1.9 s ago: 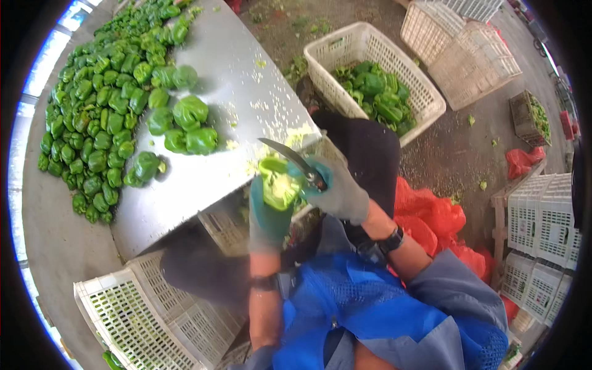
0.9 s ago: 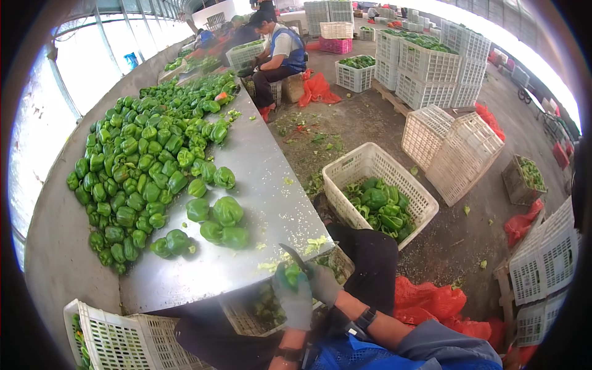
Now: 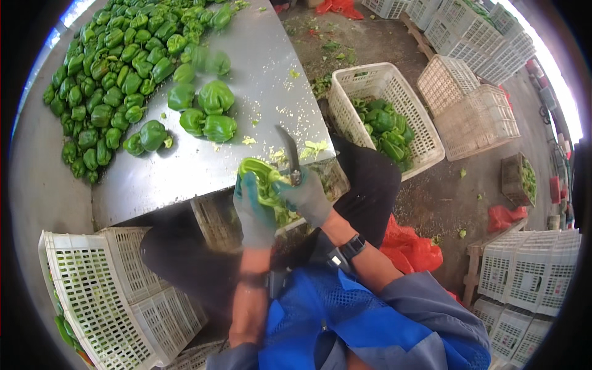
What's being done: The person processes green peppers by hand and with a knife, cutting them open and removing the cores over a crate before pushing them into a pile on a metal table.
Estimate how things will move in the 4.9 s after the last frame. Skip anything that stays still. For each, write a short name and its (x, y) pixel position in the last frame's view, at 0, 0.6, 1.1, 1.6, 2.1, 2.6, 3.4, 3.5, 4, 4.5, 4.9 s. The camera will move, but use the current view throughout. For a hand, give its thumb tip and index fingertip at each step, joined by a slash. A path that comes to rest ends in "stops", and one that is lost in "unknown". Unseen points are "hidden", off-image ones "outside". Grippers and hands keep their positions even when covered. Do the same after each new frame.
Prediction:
curved knife: (291, 157) (297, 159) (276, 168) (305, 152) (306, 135) (319, 109) (289, 146) (261, 170) (251, 174) (250, 165) (249, 152)
green pepper half: (262, 181) (254, 190) (277, 194) (272, 191) (276, 167) (288, 126) hidden hidden hidden hidden hidden
green bell pepper: (219, 128) (219, 128) (219, 128) (219, 128) (219, 128) (219, 128) (232, 167) (235, 172) (243, 170) (237, 178) (228, 187)
green pepper half: hidden hidden hidden hidden hidden hidden hidden hidden hidden (252, 156) (230, 154)
left hand: (271, 182)/(260, 168) (269, 194)/(245, 180) (282, 196)/(270, 174) (278, 190)/(263, 170) (279, 194)/(239, 162) (225, 160)/(202, 150) (223, 167)/(224, 158) (225, 172)/(226, 162) (238, 169)/(238, 161) (227, 179)/(233, 168) (211, 187)/(227, 170)
right hand: (275, 185)/(281, 176) (285, 186)/(296, 179) (282, 188)/(286, 185) (297, 179)/(295, 175) (296, 159)/(292, 160) (304, 121)/(305, 116) (292, 169)/(293, 161) (271, 189)/(273, 181) (266, 198)/(271, 185) (262, 192)/(267, 193) (248, 167)/(251, 177)

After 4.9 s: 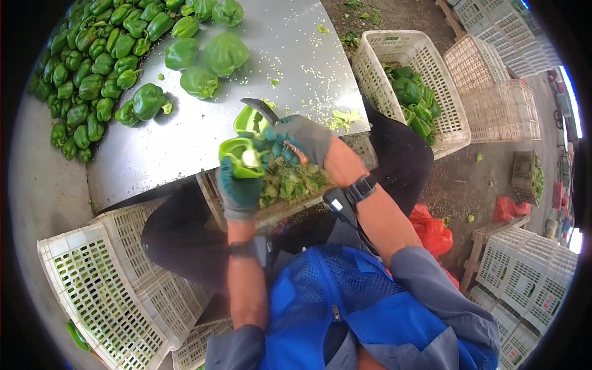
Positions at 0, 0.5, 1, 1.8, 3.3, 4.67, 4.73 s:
curved knife: (269, 116) (256, 138) (303, 115) (258, 171) (358, 125) (291, 201) (293, 205)
green bell pepper: (241, 157) (254, 157) (259, 174) (270, 175) (419, 55) hidden hidden
green pepper half: (251, 120) (251, 120) (251, 120) (251, 120) (337, 142) (288, 179) (284, 178)
left hand: (222, 159)/(240, 136) (247, 157)/(255, 131) (228, 165)/(258, 146) (259, 168)/(266, 147) (333, 41)/(321, 30) (267, 158)/(287, 141) (259, 157)/(282, 138)
right hand: (268, 135)/(271, 146) (275, 156)/(277, 144) (291, 143)/(288, 144) (271, 189)/(270, 170) (341, 154)/(338, 151) (298, 211)/(301, 199) (303, 220)/(306, 209)

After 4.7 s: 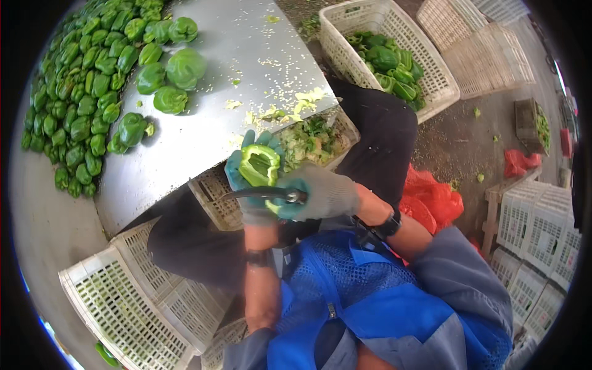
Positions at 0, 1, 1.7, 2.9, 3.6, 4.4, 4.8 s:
curved knife: (270, 193) (282, 42) (407, 17) (243, 127) (234, 116) (213, 130) (223, 159)
green pepper half: (260, 168) (244, 64) (370, 28) hidden hidden hidden hidden
green bell pepper: (170, 99) (170, 99) (194, 111) (220, 116) (205, 150) (219, 151) (222, 155)
green pepper half: hidden hidden hidden hidden (230, 113) (207, 79) (252, 68)
left hand: (233, 154)/(253, 132) (163, 130)/(165, 126) (210, 109)/(183, 93) (229, 127)/(203, 119) (187, 157)/(199, 137) (208, 153)/(217, 133) (223, 156)/(218, 139)
right hand: (282, 206)/(285, 195) (271, 57)/(264, 58) (390, 30)/(392, 30) (251, 137)/(255, 127) (242, 143)/(244, 147) (229, 152)/(238, 148) (239, 182)/(241, 164)

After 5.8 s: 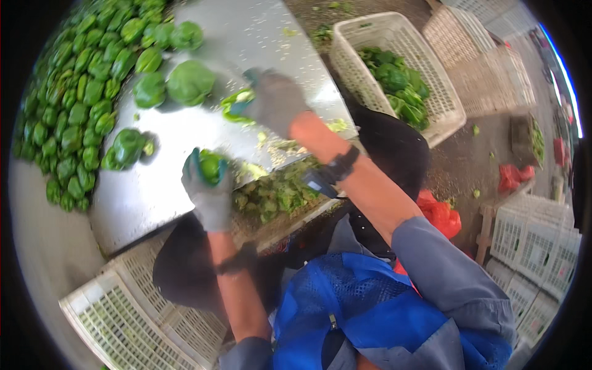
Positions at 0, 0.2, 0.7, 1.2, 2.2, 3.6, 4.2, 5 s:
curved knife: hidden hidden (343, 131) (291, 145) (286, 175) (248, 110) (405, 48) (231, 176)
green bell pepper: (210, 166) (204, 179) (304, 69) hidden hidden hidden hidden hidden
green pepper half: (238, 106) (236, 113) (319, 146) (310, 178) (299, 192) (242, 141) (387, 68) hidden
green bell pepper with stem: (129, 146) (129, 146) (129, 146) (129, 146) (129, 146) (129, 146) (124, 144) (212, 174)
left hand: (221, 164)/(194, 153) (198, 175)/(184, 167) (308, 81)/(286, 39) (311, 165)/(311, 150) (273, 185)/(292, 162) (135, 162)/(113, 165) (121, 138)/(113, 145) (222, 183)/(202, 171)
right hand: (233, 107)/(254, 86) (233, 125)/(254, 107) (324, 159)/(322, 150) (310, 183)/(316, 157) (300, 191)/(301, 172) (250, 142)/(252, 136) (398, 72)/(397, 67) (256, 201)/(257, 186)

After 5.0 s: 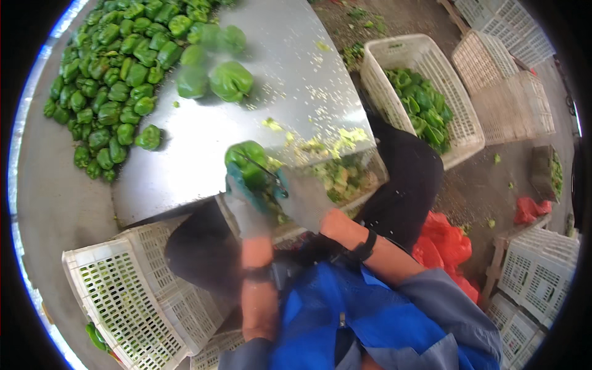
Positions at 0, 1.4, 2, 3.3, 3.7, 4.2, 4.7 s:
curved knife: (264, 169) (245, 146) (289, 96) (362, 133) (316, 129) (302, 171) (302, 154)
green bell pepper with stem: (247, 164) (246, 180) (249, 177) hidden hidden hidden hidden
green pepper half: hidden (262, 123) (263, 118) (356, 172) (313, 188) (305, 187) (302, 179)
left hand: (254, 174)/(238, 159) (226, 183)/(248, 164) (246, 182)/(234, 169) (338, 154)/(342, 151) (316, 190)/(318, 169) (300, 185)/(307, 171) (310, 178)/(295, 167)
right hand: (281, 195)/(285, 182) (260, 169)/(272, 157) (280, 131)/(291, 123) (375, 162)/(373, 148) (330, 169)/(334, 153) (313, 195)/(319, 168) (310, 182)/(312, 171)

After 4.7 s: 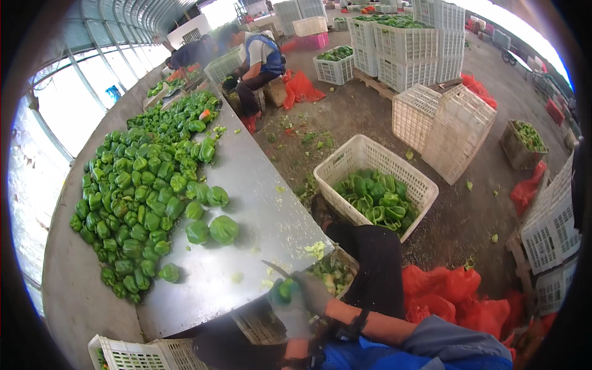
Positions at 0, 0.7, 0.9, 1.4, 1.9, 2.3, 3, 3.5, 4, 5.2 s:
curved knife: (281, 272) (296, 263) (304, 260) (314, 257) (285, 317) (278, 314) (300, 221) (363, 178) (269, 277) hidden
green pepper half: (286, 290) (290, 291) (289, 296) (274, 300) (278, 305) (272, 297) (283, 243) (354, 203) hidden hidden
large green bell pepper: (224, 229) (224, 229) (224, 229) (224, 229) (224, 229) (224, 229) (224, 229) (221, 233) (251, 273) (254, 278)
left hand: (290, 287)/(279, 282) (276, 289)/(288, 278) (281, 293)/(287, 281) (248, 300)/(271, 282) (260, 304)/(274, 287) (252, 299)/(268, 286) (226, 270)/(214, 264) (224, 234)/(212, 226) (242, 273)/(245, 268) (246, 273)/(247, 271)
right hand: (292, 290)/(292, 282) (295, 294)/(298, 275) (298, 292)/(298, 283) (311, 277)/(316, 269) (287, 319)/(284, 307) (289, 320)/(289, 301) (296, 242)/(299, 238) (360, 197)/(362, 196) (279, 290)/(283, 282) (280, 297)/(279, 285)

